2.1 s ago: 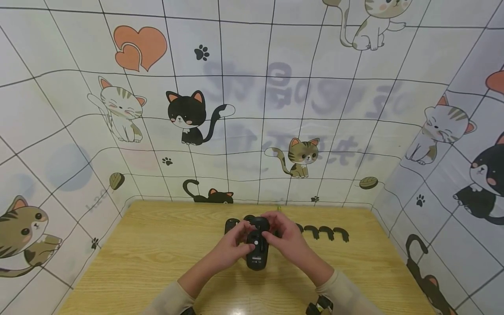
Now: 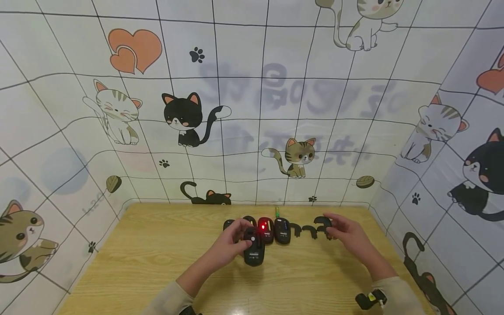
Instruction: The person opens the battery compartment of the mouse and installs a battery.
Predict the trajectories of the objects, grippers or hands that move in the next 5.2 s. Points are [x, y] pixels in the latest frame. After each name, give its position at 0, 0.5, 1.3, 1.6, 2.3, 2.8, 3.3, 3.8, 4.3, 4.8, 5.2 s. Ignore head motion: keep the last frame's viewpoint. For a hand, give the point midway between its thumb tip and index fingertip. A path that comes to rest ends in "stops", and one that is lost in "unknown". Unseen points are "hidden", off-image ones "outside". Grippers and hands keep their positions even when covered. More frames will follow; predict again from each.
black battery cover: [323, 220] [333, 220] [347, 221] [354, 224] [355, 231] [353, 233] stops
right hand: [329, 222] [339, 221] [355, 222] [362, 224] [363, 231] [362, 233] [361, 230] [345, 222] [321, 213] [295, 208] [284, 207]

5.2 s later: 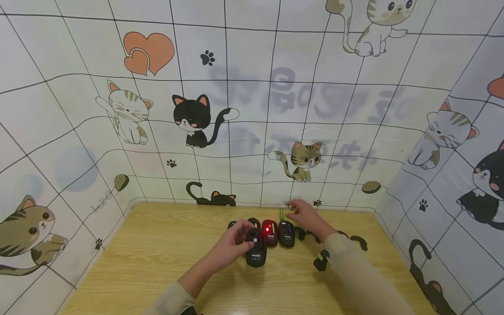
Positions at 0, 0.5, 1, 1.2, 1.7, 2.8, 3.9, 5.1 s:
green battery: [282, 214] [282, 214] [282, 214] [282, 214] [282, 214] [286, 212] [282, 214] [271, 224]
right hand: [289, 210] [284, 211] [284, 212] [284, 213] [283, 213] [287, 210] [283, 211] [272, 223]

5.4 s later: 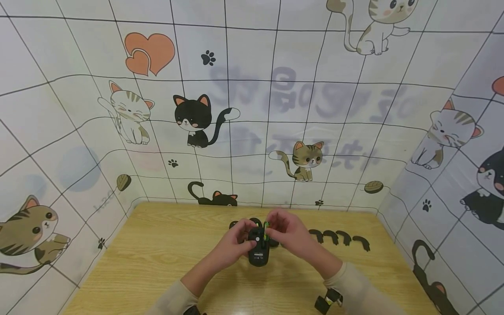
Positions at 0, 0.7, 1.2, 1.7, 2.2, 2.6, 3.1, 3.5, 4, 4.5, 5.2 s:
black wireless mouse: [258, 247] [259, 246] [259, 246] [259, 244] [260, 242] [260, 241] [261, 241] [261, 242] [260, 242] [257, 238] [256, 235]
right hand: [269, 228] [265, 232] [265, 235] [265, 235] [267, 235] [267, 234] [266, 228] [266, 229] [265, 229] [262, 239] [260, 235]

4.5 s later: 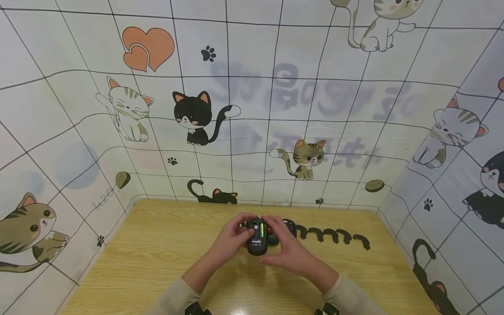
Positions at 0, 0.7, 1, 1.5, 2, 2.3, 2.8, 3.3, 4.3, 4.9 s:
black wireless mouse: [257, 237] [256, 234] [250, 232] [236, 228] [227, 226] [222, 226] [218, 226] [216, 228] [216, 232] [215, 231]
green battery: [262, 230] [261, 226] [255, 225] [241, 221] [232, 219] [226, 220] [221, 221] [220, 222] [219, 227] [219, 227]
left hand: [259, 225] [260, 233] [253, 232] [241, 228] [233, 227] [227, 226] [219, 227] [218, 228] [218, 233] [217, 233]
right hand: [262, 238] [261, 234] [255, 233] [240, 228] [231, 226] [227, 226] [221, 227] [220, 229] [219, 234] [219, 234]

